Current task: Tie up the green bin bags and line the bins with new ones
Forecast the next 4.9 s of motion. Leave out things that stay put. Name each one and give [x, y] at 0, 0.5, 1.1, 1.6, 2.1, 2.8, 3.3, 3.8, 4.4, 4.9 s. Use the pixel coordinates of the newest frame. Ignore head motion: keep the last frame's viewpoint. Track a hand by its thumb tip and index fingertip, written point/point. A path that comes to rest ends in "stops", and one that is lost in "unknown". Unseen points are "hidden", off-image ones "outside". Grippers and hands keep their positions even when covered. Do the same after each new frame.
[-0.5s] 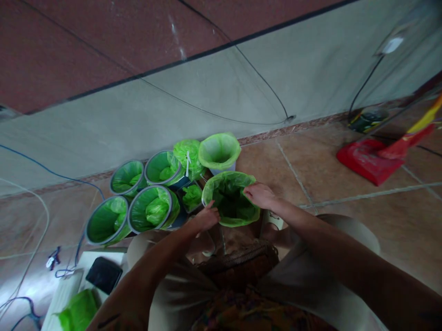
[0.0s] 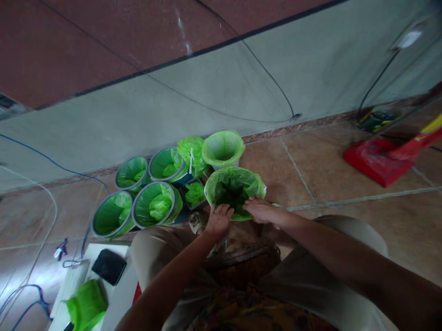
left hand: [227, 220]/[232, 210] [228, 220]/[229, 222] [228, 220]/[229, 222] [227, 221]/[229, 212] [235, 223]/[235, 223] [234, 219]/[233, 219] [232, 223]/[233, 215] [230, 224]/[232, 224] [236, 223]/[238, 218] [231, 220]/[231, 222]

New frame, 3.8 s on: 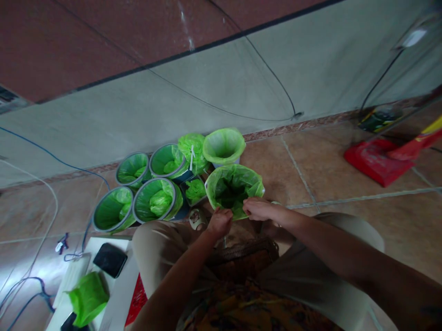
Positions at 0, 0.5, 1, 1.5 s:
left hand: [230, 220]/[232, 221] [235, 220]/[238, 215] [231, 217]/[231, 219] [217, 204]/[220, 204]
right hand: [252, 216]/[249, 216] [246, 215]/[242, 212] [249, 214]/[248, 214] [247, 206]/[239, 200]

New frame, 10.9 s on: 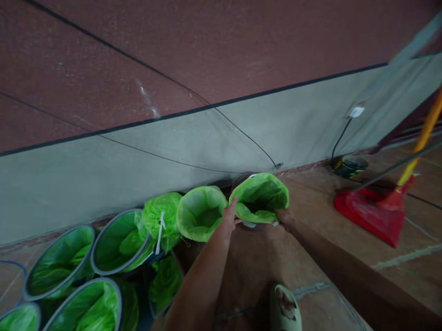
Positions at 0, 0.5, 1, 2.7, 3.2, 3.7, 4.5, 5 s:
dark brown waste bin: [253, 202] [253, 202] [253, 202] [269, 231] [267, 231] stops
green bin bag: hidden [254, 195] [279, 235] [270, 230] [268, 228] stops

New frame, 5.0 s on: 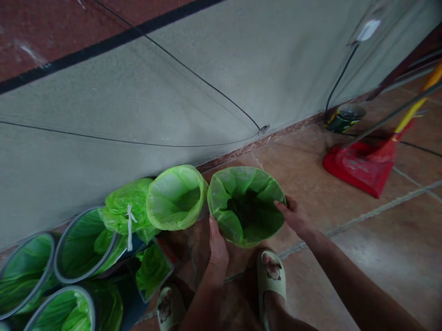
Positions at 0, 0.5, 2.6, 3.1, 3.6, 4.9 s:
dark brown waste bin: [247, 209] [253, 210] [269, 218] [268, 218] [267, 218] [231, 177]
green bin bag: [247, 206] [254, 208] [270, 216] [269, 217] [269, 216] [234, 168]
right hand: [275, 201]/[274, 199] [292, 208]/[301, 201] unknown

